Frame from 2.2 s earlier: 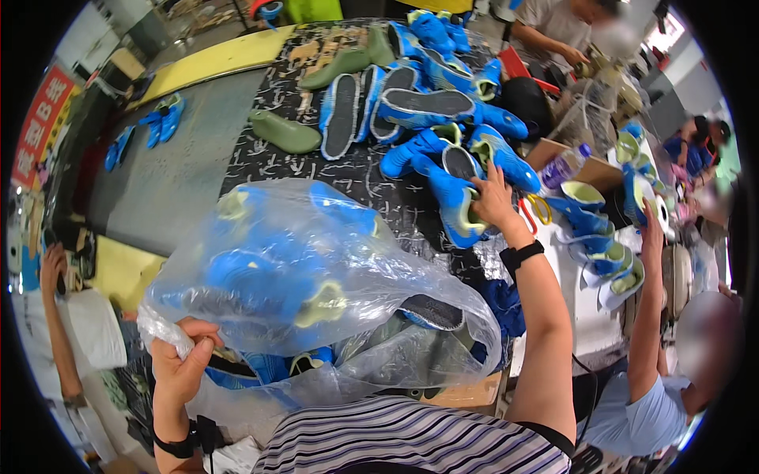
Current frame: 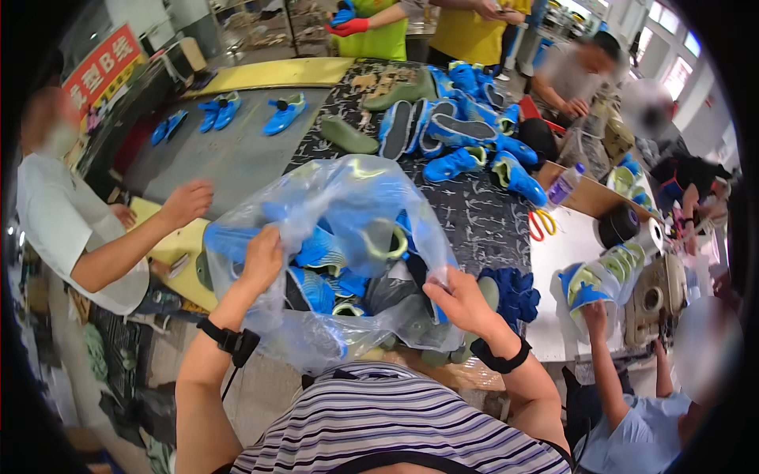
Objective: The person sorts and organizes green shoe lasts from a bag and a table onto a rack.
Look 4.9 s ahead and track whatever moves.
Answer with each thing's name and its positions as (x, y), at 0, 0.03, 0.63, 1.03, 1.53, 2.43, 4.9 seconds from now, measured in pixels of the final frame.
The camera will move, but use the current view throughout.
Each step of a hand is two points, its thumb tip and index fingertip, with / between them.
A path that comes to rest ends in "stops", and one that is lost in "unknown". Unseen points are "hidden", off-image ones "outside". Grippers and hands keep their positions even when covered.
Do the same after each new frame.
clear plastic bag: (332, 261) (330, 259) (348, 251) (322, 248) (309, 250) (330, 244) (413, 174)
left hand: (279, 241)/(279, 236) (281, 235)/(282, 230) (479, 338)/(490, 326) (398, 291)/(407, 270) (388, 277)/(396, 272) (390, 262)/(392, 258) (379, 12)/(383, 14)
right hand: (423, 291)/(432, 281) (417, 291)/(428, 277) (318, 265)/(326, 243) (426, 297)/(418, 288) (410, 288)/(402, 276) (408, 320)/(409, 277) (564, 282)/(562, 272)

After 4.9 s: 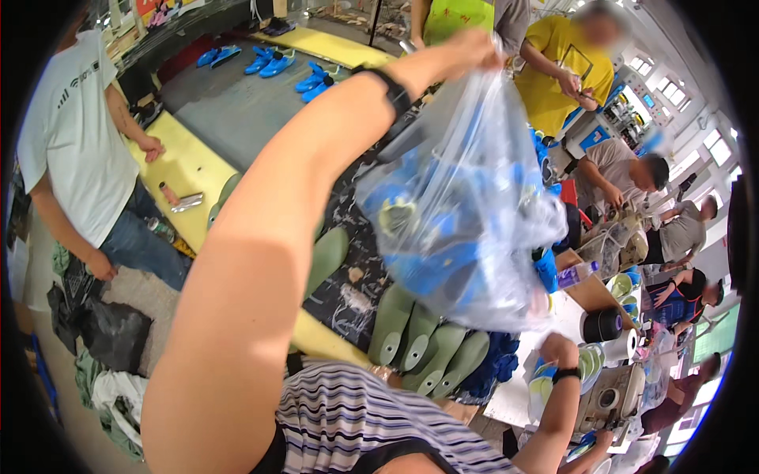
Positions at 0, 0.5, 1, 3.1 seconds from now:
clear plastic bag: (460, 213) (450, 225) (460, 117) (527, 124)
left hand: (497, 49)/(498, 51) (378, 191)/(377, 194) (453, 49)/(451, 53) (597, 109)/(602, 62)
right hand: (544, 352)/(545, 342) (424, 141)/(456, 101) (573, 54)/(569, 40) (635, 32)/(629, 12)

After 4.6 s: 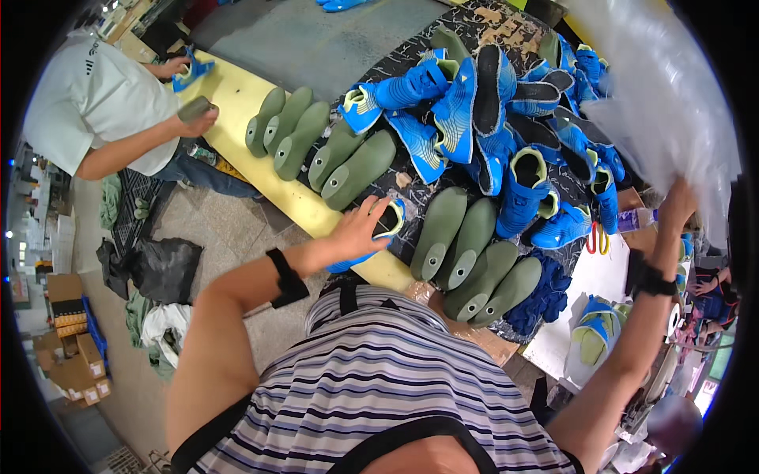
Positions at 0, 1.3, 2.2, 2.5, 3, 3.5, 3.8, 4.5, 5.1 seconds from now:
clear plastic bag: (664, 101) (531, 291) (485, 390) (436, 455) (391, 463) outside outside (432, 470) (432, 470)
blue shoe with lime lining: (370, 231) (390, 113) stops
left hand: (377, 243)/(381, 199) (440, 310)/(462, 306) (433, 452)/(438, 451) (482, 448)/(480, 443) (495, 420)/(493, 416) (490, 375)/(490, 369) (494, 411)/(495, 402) (470, 410)/(472, 407) (386, 387)/(395, 380)
right hand: (666, 170)/(671, 156) (408, 315)/(428, 302) (430, 449)/(443, 453) outside outside outside outside (420, 409)/(417, 406) (394, 416)/(392, 412)

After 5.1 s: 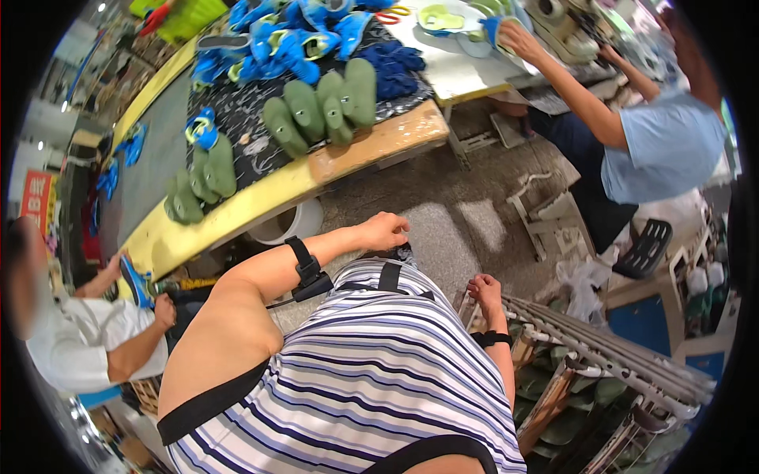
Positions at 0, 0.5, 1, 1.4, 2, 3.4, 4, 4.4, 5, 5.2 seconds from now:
green shoe last: (174, 199) (174, 199) (174, 199) (174, 199) (170, 199) (147, 204) stops
green shoe last: (187, 196) (187, 196) (187, 196) (187, 196) (184, 188) (167, 208) stops
green shoe last: (203, 173) (203, 173) (203, 173) (203, 173) (203, 173) (200, 163) (188, 186) (187, 184) (173, 196) (173, 196)
green shoe last: (221, 165) (221, 165) (221, 165) (221, 165) (221, 165) (237, 157) (217, 15) (218, 18) stops
green shoe last: (283, 127) (283, 127) (282, 123) (260, 142) (260, 142) (260, 142) (260, 142) (260, 142) (260, 142) (260, 135)
green shoe last: (359, 94) (359, 94) (361, 87) (328, 97) (312, 108) (324, 99) stops
left hand: (405, 240)/(407, 231) (299, 179)/(293, 169) (316, 124)/(301, 123) (252, 144)/(238, 142) (195, 202)/(184, 204) (215, 173)/(202, 166) (206, 202)/(191, 194) (202, 202)/(187, 191) (253, 145)/(236, 136) (278, 148)/(265, 133)
right hand: (475, 274)/(472, 276) (401, 138)/(407, 134) (355, 104)/(380, 91) (325, 115)/(345, 100) (284, 99)/(283, 91) (242, 126)/(248, 126) (239, 6)/(238, 11) (225, 14)/(225, 20) (280, 109)/(276, 96) (277, 110)/(281, 95)

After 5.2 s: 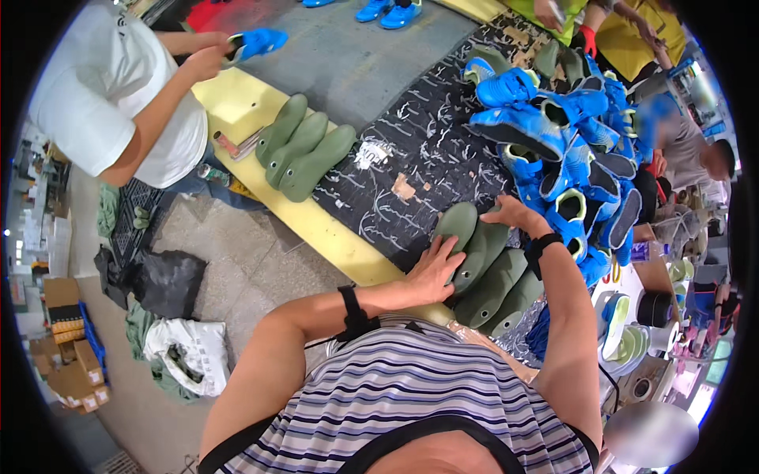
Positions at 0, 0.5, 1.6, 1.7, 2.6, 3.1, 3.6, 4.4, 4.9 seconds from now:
green shoe last: (451, 237) (371, 189) (364, 189) (361, 188) (353, 186) stops
green shoe last: (482, 249) (494, 225) hidden hidden (567, 64) stops
green shoe last: (491, 287) (491, 287) (491, 287) (491, 287) (486, 268) (428, 191) (421, 196) (384, 196) (384, 196)
green shoe last: (518, 302) (518, 302) (518, 302) (518, 302) (482, 309) (565, 176) (527, 55) (527, 55) hidden
blue shoe with lime lining: (568, 217) (568, 217) (568, 217) (568, 217) (568, 217) (568, 217) (568, 217) (568, 217) (557, 169)
left hand: (450, 283)/(459, 254) (366, 226)/(373, 198) (363, 203)/(368, 175) (361, 201)/(366, 174) (460, 290)/(475, 263) (421, 222)/(416, 193) (415, 230)/(408, 202) (424, 237)/(430, 206) (448, 243)/(452, 223)
right hand: (482, 220)/(496, 202) (541, 213)/(540, 210) (564, 265)/(558, 265) (560, 274)/(555, 274) (513, 292)/(508, 291) (606, 220)/(595, 212) (540, 79)/(535, 76) (521, 279)/(555, 266) (505, 185)/(528, 162)

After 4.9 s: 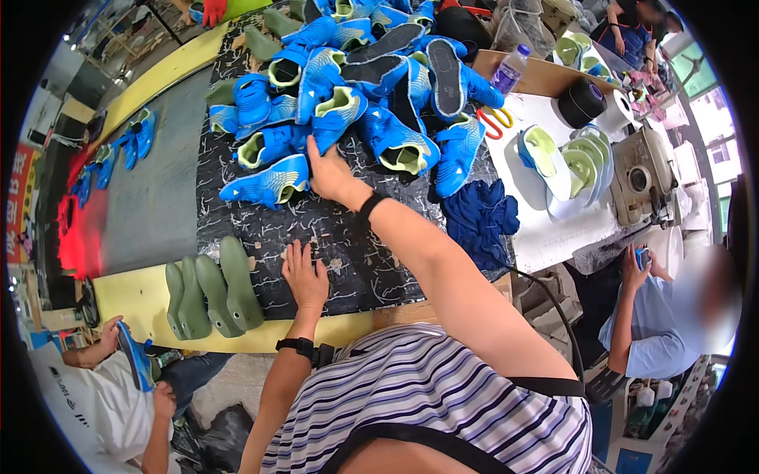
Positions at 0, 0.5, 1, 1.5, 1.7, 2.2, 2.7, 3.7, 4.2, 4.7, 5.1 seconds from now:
blue shoe with lime lining: (336, 117) (325, 132) stops
blue shoe with lime lining: (457, 154) (445, 131) (429, 130) stops
green shoe last: hidden hidden hidden hidden hidden outside outside outside outside (419, 404) (422, 329)
green shoe last: hidden hidden hidden hidden hidden hidden hidden outside outside (318, 338) (298, 266)
left hand: (318, 263)/(307, 246) (311, 266)/(300, 250) (421, 247)/(428, 225) (464, 212)/(471, 193) (444, 213)/(458, 191) (456, 410)/(477, 396) outside outside outside (294, 319)/(302, 306) (291, 247)/(260, 235)
right hand: (315, 176)/(312, 139) (417, 161)/(448, 140) (468, 243)/(481, 221) (479, 356)/(502, 347) (465, 419)/(484, 414) outside outside outside outside (441, 418)/(451, 401) (459, 340)/(460, 320)

